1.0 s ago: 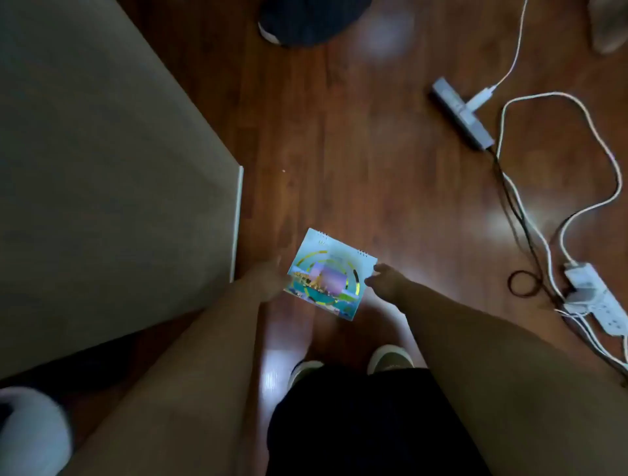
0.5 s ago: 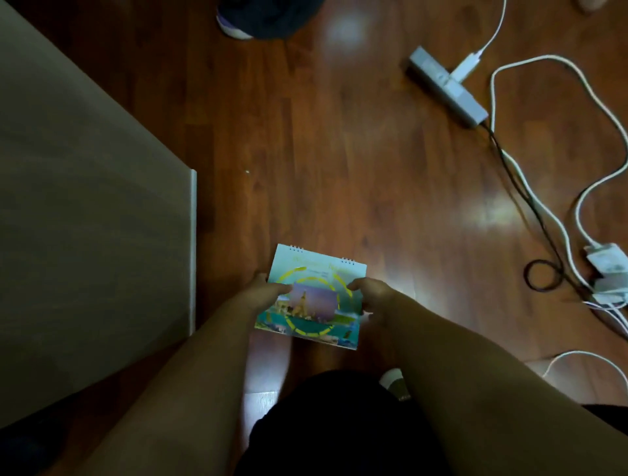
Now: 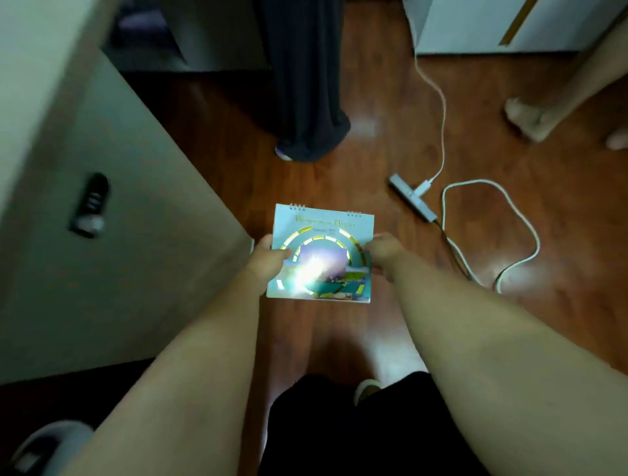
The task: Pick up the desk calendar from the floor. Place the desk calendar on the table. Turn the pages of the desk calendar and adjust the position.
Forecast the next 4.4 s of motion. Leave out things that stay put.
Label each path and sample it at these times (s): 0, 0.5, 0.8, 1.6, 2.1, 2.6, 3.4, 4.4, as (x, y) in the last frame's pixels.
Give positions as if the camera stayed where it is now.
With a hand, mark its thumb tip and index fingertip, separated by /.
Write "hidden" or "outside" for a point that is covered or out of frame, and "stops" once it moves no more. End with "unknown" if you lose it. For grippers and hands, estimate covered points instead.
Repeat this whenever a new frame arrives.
spiral-bound desk calendar: (321, 253) outside hidden hidden hidden hidden hidden hidden
right hand: (361, 257)/(359, 251) outside unknown

